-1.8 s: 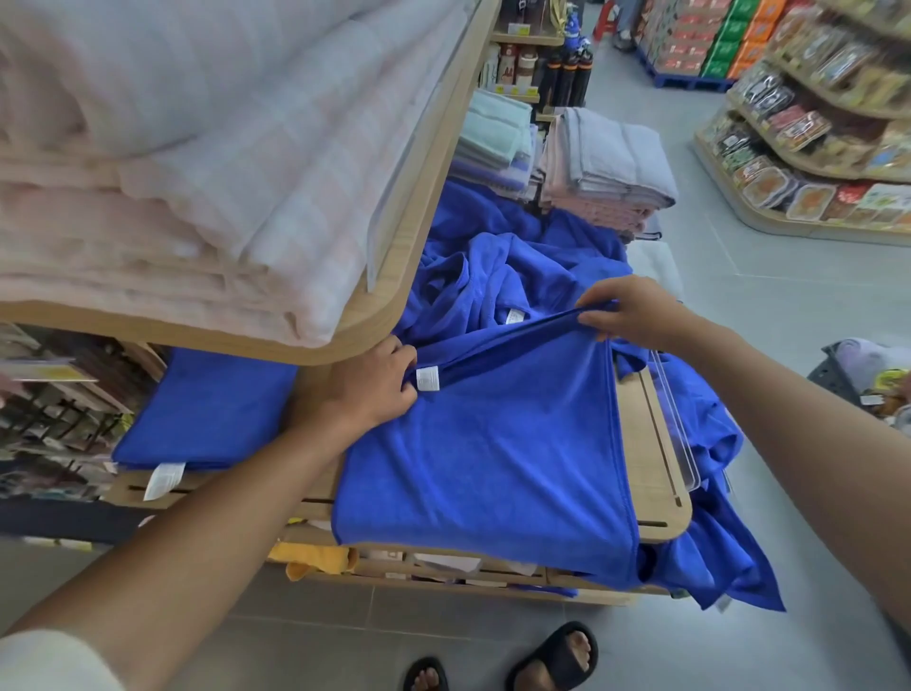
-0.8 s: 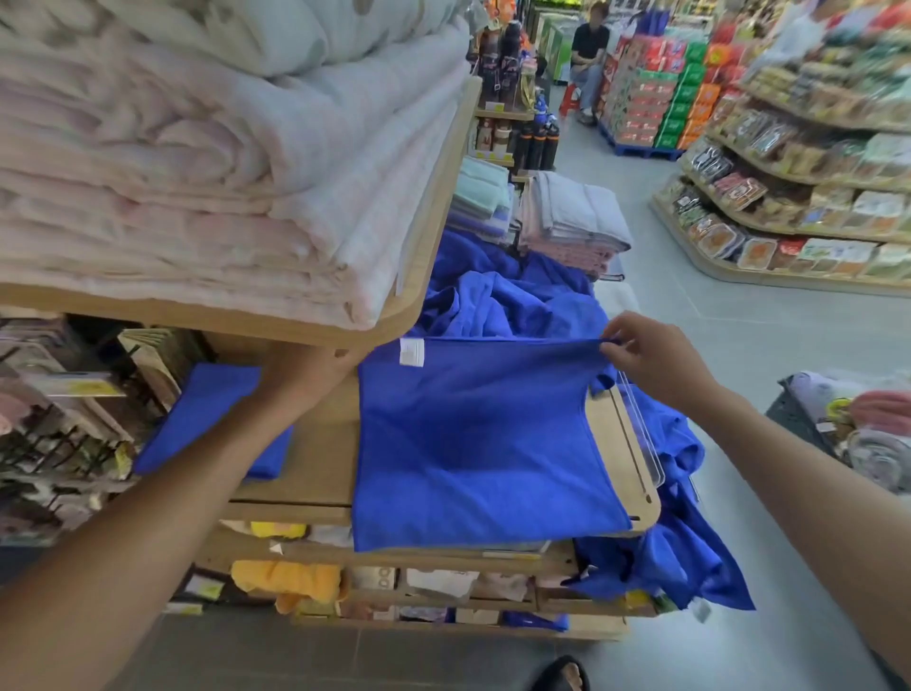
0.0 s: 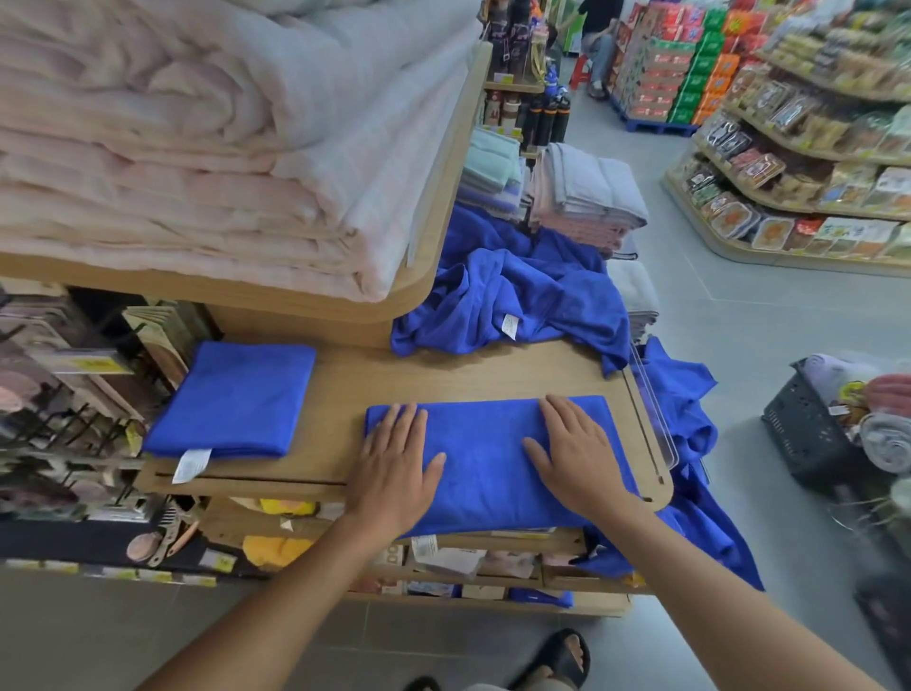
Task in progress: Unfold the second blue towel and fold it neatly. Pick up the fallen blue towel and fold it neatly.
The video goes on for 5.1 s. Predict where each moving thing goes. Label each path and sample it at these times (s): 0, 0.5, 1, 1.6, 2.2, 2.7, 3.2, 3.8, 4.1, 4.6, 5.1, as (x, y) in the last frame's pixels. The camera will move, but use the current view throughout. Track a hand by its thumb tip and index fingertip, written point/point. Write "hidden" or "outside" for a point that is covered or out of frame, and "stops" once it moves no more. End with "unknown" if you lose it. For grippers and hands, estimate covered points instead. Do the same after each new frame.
blue towel: (488, 466) (490, 443) (508, 432) (489, 428) (417, 446) (437, 433) (365, 401) (218, 394) (218, 383) (222, 395) (222, 395)
left hand: (439, 448)/(418, 408) (440, 429)/(420, 386) (495, 429)/(476, 386) (492, 429)/(477, 388) (356, 397)/(376, 393) (413, 416)/(394, 376) (339, 384)/(357, 377) (170, 421)/(174, 413) (175, 405)/(159, 379) (389, 389)/(399, 360) (502, 282)/(490, 256)
right hand: (528, 437)/(545, 401) (535, 429)/(561, 393) (601, 449)/(620, 427) (509, 379)/(511, 373) (379, 405)/(402, 422) (452, 412)/(477, 422) (393, 380)/(390, 353) (260, 408)/(271, 393) (283, 396)/(291, 378) (539, 394)/(549, 378) (557, 394)/(563, 376)

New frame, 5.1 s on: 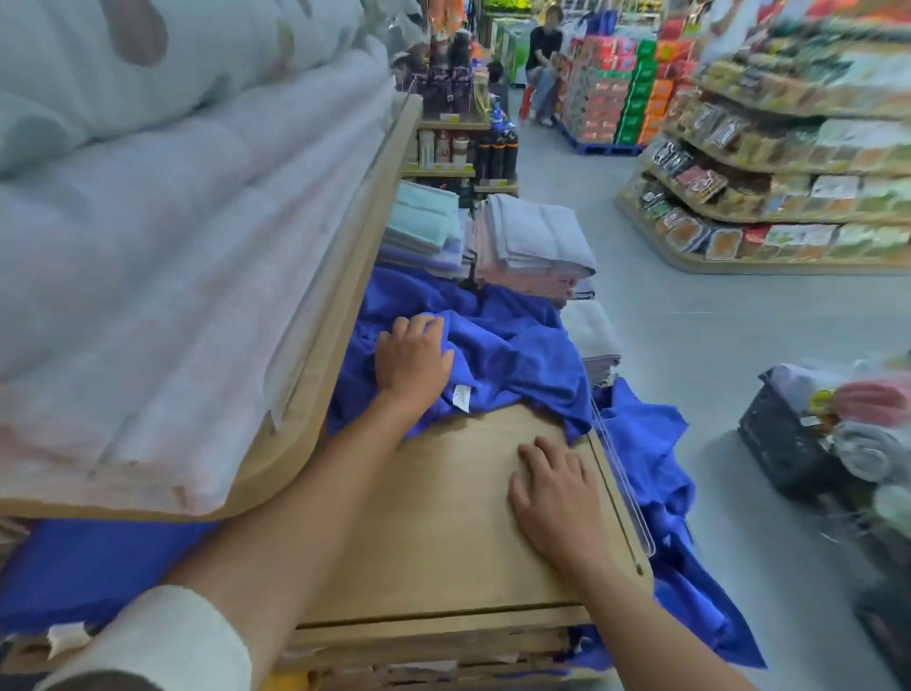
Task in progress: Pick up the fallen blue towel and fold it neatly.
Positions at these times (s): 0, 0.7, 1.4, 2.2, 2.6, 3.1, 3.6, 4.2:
blue towel: (434, 373) (429, 378) outside outside outside outside outside hidden
left hand: (449, 354)/(433, 325) (428, 351)/(425, 347) (426, 534)/(416, 524) (426, 572)/(425, 554) outside outside outside outside
right hand: (519, 475)/(525, 450) (518, 473)/(524, 445) (507, 463)/(515, 444) (474, 633)/(466, 638) outside outside outside outside

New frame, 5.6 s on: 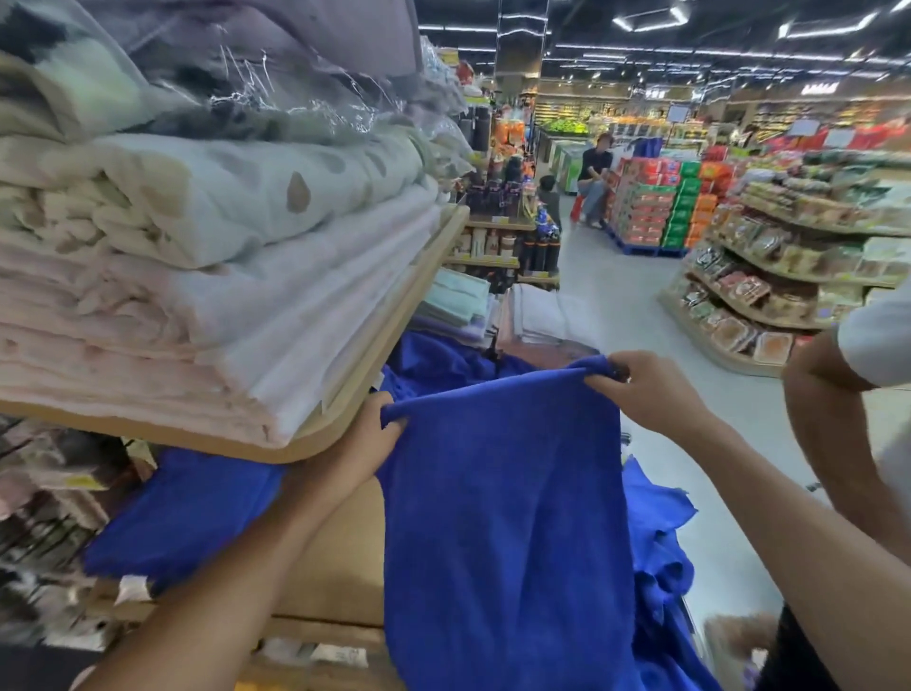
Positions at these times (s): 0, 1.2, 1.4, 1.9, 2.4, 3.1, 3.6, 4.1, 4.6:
blue towel: (505, 527) (492, 503) (485, 507) (487, 516) (499, 502) (495, 482) (498, 463) (508, 521) (512, 517)
left hand: (394, 420)/(381, 433) (376, 604)/(357, 650) (375, 671)/outside (399, 600)/(416, 614) (389, 518)/(387, 540) (425, 410)/(425, 399) (457, 372)/(453, 375) (491, 411)/(495, 423) (494, 422)/(505, 411)
right hand: (591, 375)/(600, 390) (465, 556)/(464, 520) (464, 556)/(464, 523) (465, 551)/(461, 547) (479, 539)/(482, 541) (489, 534)/(488, 554) (497, 523)/(490, 543) (497, 450)/(483, 444) (495, 417)/(502, 410)

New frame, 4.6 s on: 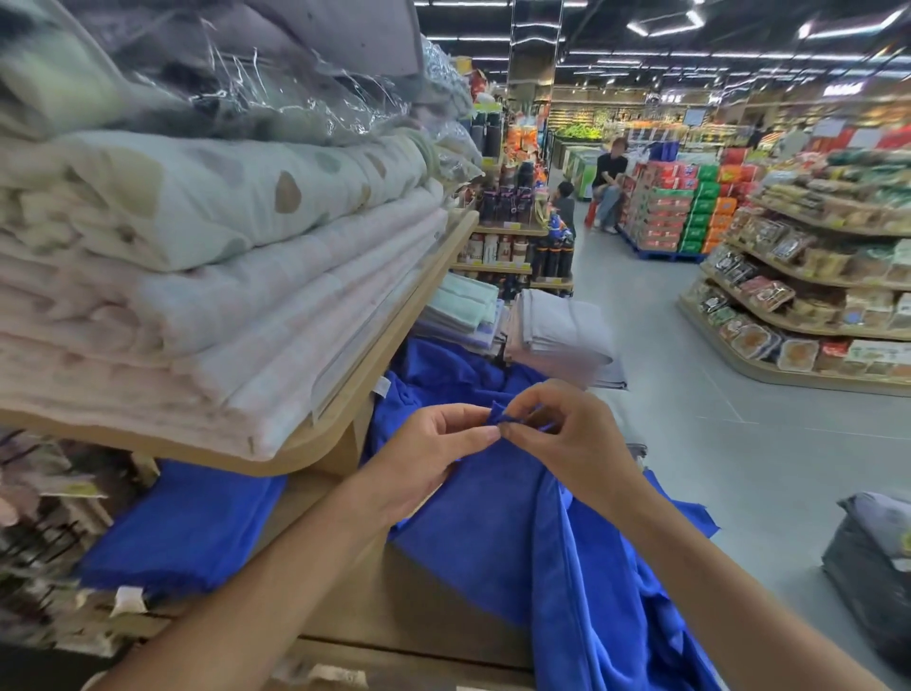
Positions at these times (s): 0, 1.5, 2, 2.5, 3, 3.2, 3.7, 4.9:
blue towel: (512, 541) (506, 329) (529, 312) (533, 303) (494, 477) (466, 571) (378, 646) (379, 617)
left hand: (497, 434)/(510, 422) (516, 15)/(527, 44) (467, 1)/(481, 21) (444, 29)/(457, 51) (354, 285)/(378, 292) (324, 377)/(344, 378) (358, 528)/(367, 532) (368, 429)/(380, 430)
right hand: (499, 428)/(505, 421) (577, 289)/(588, 300) (636, 311)/(651, 327) (700, 309)/(707, 328) (721, 412)/(745, 410) (654, 512)/(676, 502) (531, 686)/(537, 670) (425, 607)/(432, 585)

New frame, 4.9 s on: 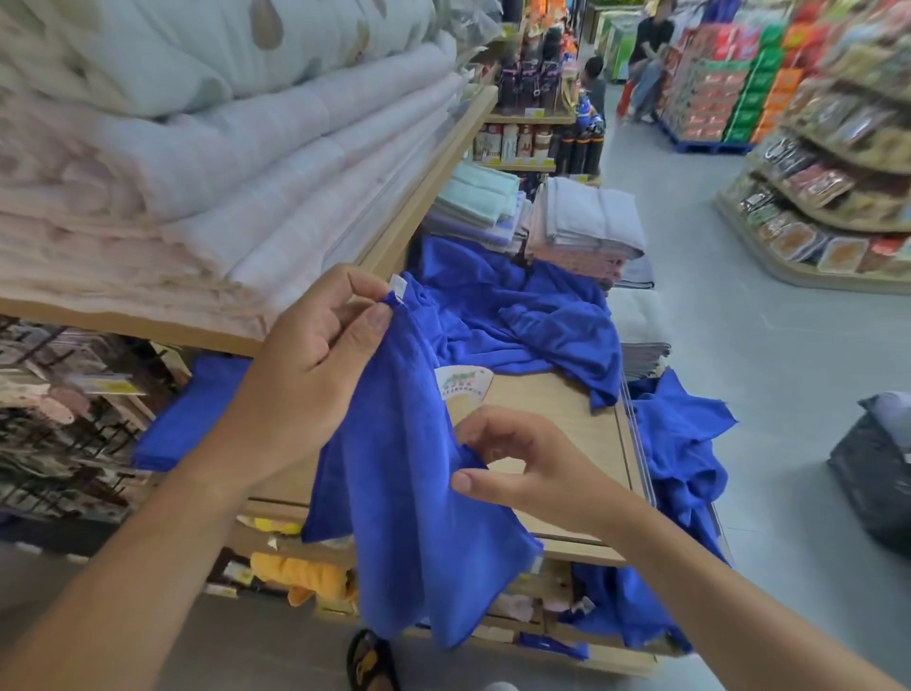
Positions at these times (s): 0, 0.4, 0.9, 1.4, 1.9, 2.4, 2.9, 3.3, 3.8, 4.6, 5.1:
blue towel: (406, 484) (446, 461) (473, 506) (469, 476) (478, 437) (474, 468) (471, 499) (470, 500) (474, 474) (495, 463) (457, 456)
left hand: (383, 304)/(397, 307) (393, 275)/(405, 271) (262, 400)/(279, 388) (338, 371)/(347, 372) (349, 314)/(360, 313) (331, 371)/(343, 364) (313, 518)/(335, 509) (418, 475)/(421, 448) (435, 460)/(423, 423) (472, 445)/(459, 406) (453, 438)/(463, 416)
right hand: (450, 479)/(456, 460) (538, 520)/(549, 521) (670, 486)/(641, 482) (595, 417)/(621, 429) (591, 309)/(592, 313) (611, 380)/(608, 375) (593, 555)/(602, 554) (512, 490)/(519, 452) (517, 454)/(532, 414) (562, 430)/(575, 438) (447, 370)/(458, 361)

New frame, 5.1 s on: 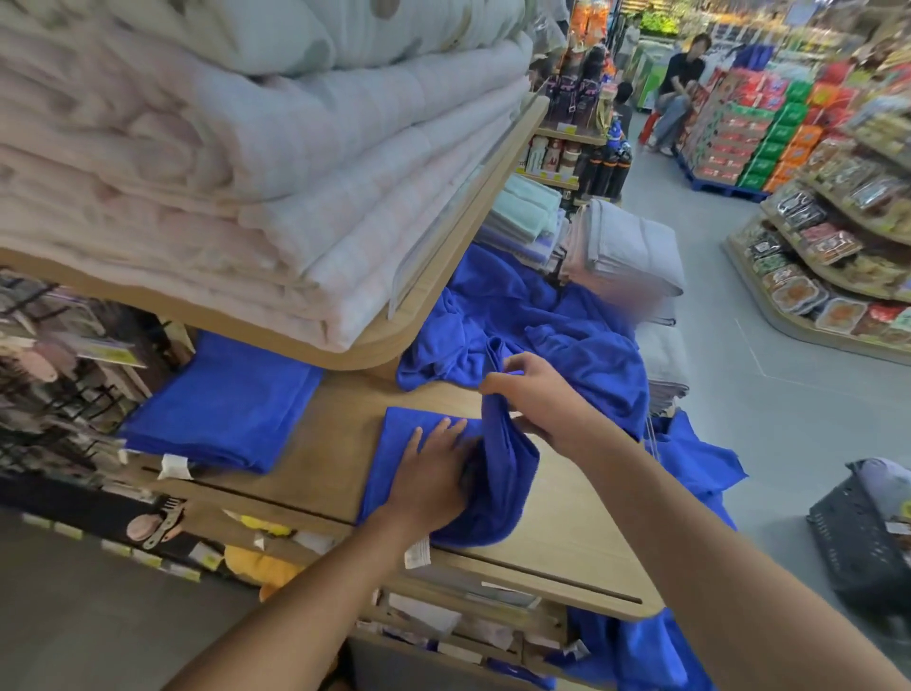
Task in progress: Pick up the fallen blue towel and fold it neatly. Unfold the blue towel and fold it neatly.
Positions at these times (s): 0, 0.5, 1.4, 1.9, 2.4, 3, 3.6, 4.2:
blue towel: (470, 477) (434, 487) (426, 445) (283, 385) (248, 389) (227, 435) stops
left hand: (470, 460)/(481, 436) (370, 429)/(380, 414) (391, 423)/(369, 406) (203, 374)/(209, 371) (159, 379)/(159, 368) (409, 433)/(416, 419) (565, 341)/(559, 315) (532, 334)/(541, 329)
right hand: (480, 390)/(491, 381) (401, 428)/(402, 427) (435, 446)/(439, 428) (310, 371)/(304, 365) (258, 385)/(261, 382) (498, 426)/(499, 419) (554, 448)/(558, 431) (556, 447)/(558, 431)

